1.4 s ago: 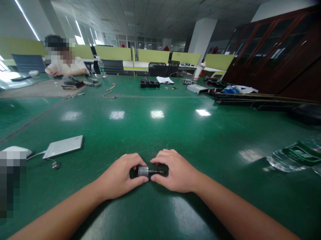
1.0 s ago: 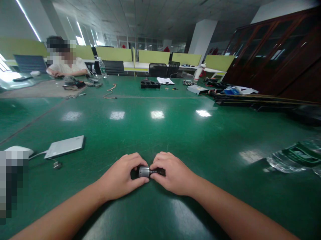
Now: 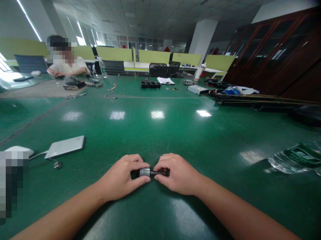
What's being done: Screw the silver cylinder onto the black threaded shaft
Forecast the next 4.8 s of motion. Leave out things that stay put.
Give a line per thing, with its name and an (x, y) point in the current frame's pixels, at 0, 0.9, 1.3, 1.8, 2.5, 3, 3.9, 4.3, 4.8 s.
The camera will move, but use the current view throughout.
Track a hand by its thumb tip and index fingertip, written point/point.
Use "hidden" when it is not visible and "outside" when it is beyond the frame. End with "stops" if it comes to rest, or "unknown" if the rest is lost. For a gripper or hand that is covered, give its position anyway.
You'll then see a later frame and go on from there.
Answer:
black threaded shaft: (161, 173) (173, 165) (168, 168) (161, 170) (162, 172) (163, 171) (170, 164) (172, 164) (159, 170)
left hand: (150, 179)/(153, 172) (148, 174)/(151, 169) (148, 175)/(151, 170) (147, 179)/(150, 170) (149, 179)/(150, 171) (149, 178)/(149, 171) (148, 172)/(148, 168) (148, 173)/(148, 169) (146, 180)/(147, 171)
right hand: (156, 177)/(154, 176) (170, 170)/(167, 169) (162, 174)/(159, 171) (152, 176)/(150, 172) (154, 176)/(152, 173) (157, 175)/(155, 173) (166, 169)/(163, 167) (168, 169)/(165, 168) (150, 176)/(147, 174)

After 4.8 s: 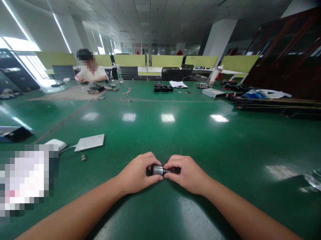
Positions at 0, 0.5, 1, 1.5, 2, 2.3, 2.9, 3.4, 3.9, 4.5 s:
black threaded shaft: (174, 171) (174, 170) (176, 171) (177, 171) (180, 171) (182, 171) (183, 170) (186, 169) (176, 172) (175, 172)
right hand: (165, 175)/(162, 173) (166, 174)/(163, 172) (169, 174)/(167, 172) (172, 174)/(169, 172) (174, 175)/(171, 173) (176, 176)/(172, 174) (177, 175)/(175, 173) (181, 174)/(179, 172) (170, 176)/(165, 173) (167, 175)/(164, 174)

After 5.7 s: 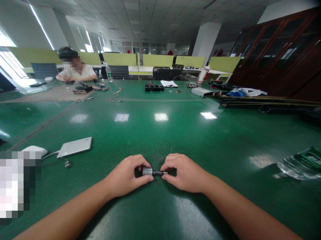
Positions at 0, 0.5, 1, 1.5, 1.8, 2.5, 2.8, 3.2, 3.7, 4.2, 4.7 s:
black threaded shaft: (170, 172) (176, 168) (166, 174) (164, 174) (163, 173) (164, 174) (165, 173) (168, 172) (174, 169) (163, 172) (164, 173)
right hand: (164, 177)/(161, 175) (172, 173)/(169, 172) (162, 178)/(156, 173) (156, 179)/(154, 175) (155, 178)/(153, 176) (158, 178)/(156, 177) (159, 177)/(157, 175) (163, 176)/(161, 176) (173, 172)/(170, 172) (156, 178)/(154, 173) (157, 177)/(154, 174)

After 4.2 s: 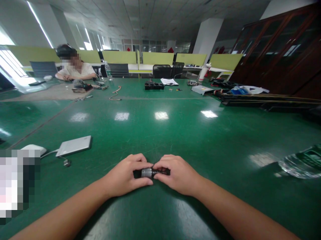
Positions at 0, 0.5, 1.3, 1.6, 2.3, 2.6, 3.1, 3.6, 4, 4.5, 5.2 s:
black threaded shaft: (162, 171) (163, 172) (164, 173) (165, 173) (166, 171) (168, 171) (174, 167) (173, 168) (163, 171) stops
left hand: (153, 183)/(156, 172) (151, 179)/(153, 171) (152, 179)/(154, 171) (152, 179)/(154, 171) (152, 176)/(153, 170) (151, 176)/(153, 170) (151, 176)/(153, 169) (151, 176)/(153, 170) (150, 179)/(154, 171) (151, 179)/(155, 171) (151, 179)/(149, 171)
right hand: (155, 178)/(153, 173) (156, 177)/(153, 173) (158, 177)/(154, 175) (160, 177)/(155, 175) (161, 175)/(158, 174) (162, 175)/(160, 174) (171, 172)/(167, 171) (169, 173)/(166, 171) (158, 176)/(153, 171) (155, 176)/(152, 173) (156, 176)/(154, 175)

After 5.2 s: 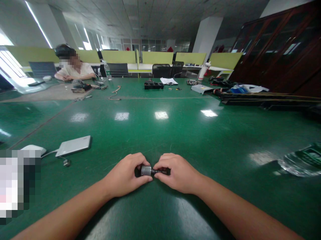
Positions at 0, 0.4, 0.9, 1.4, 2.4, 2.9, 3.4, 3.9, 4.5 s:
silver cylinder with black end and thin rod: (146, 171) (146, 171) (145, 171) (145, 169) (147, 166) (146, 167) (148, 166) stops
black threaded shaft: (163, 171) (163, 171) (164, 172) (166, 169) (178, 162) (173, 165) (163, 165) (163, 165) (164, 168)
left hand: (151, 179)/(148, 170) (150, 179)/(149, 170) (150, 179)/(149, 170) (150, 176)/(148, 169) (152, 172)/(150, 168) (151, 172)/(149, 167) (153, 173)/(151, 167) stops
right hand: (156, 175)/(154, 174) (156, 176)/(154, 174) (158, 176)/(155, 175) (161, 173)/(158, 172) (174, 167)/(172, 165) (165, 172)/(163, 168) (156, 170)/(154, 167) (155, 172)/(153, 166) (159, 171)/(155, 169)

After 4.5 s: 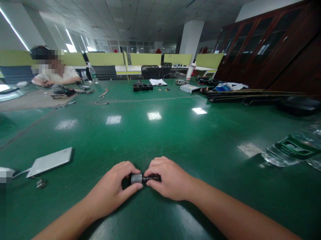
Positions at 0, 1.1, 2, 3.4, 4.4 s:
black threaded shaft: (153, 178) (157, 175) (161, 169) (154, 178) (157, 172)
left hand: (141, 183)/(141, 179) (139, 182)/(139, 178) (138, 180)/(138, 177) (140, 182)/(141, 178) (138, 177)/(138, 176)
right hand: (147, 183)/(144, 180) (152, 181)/(151, 179) (154, 176)/(153, 171) (148, 183)/(143, 181) (153, 177)/(151, 176)

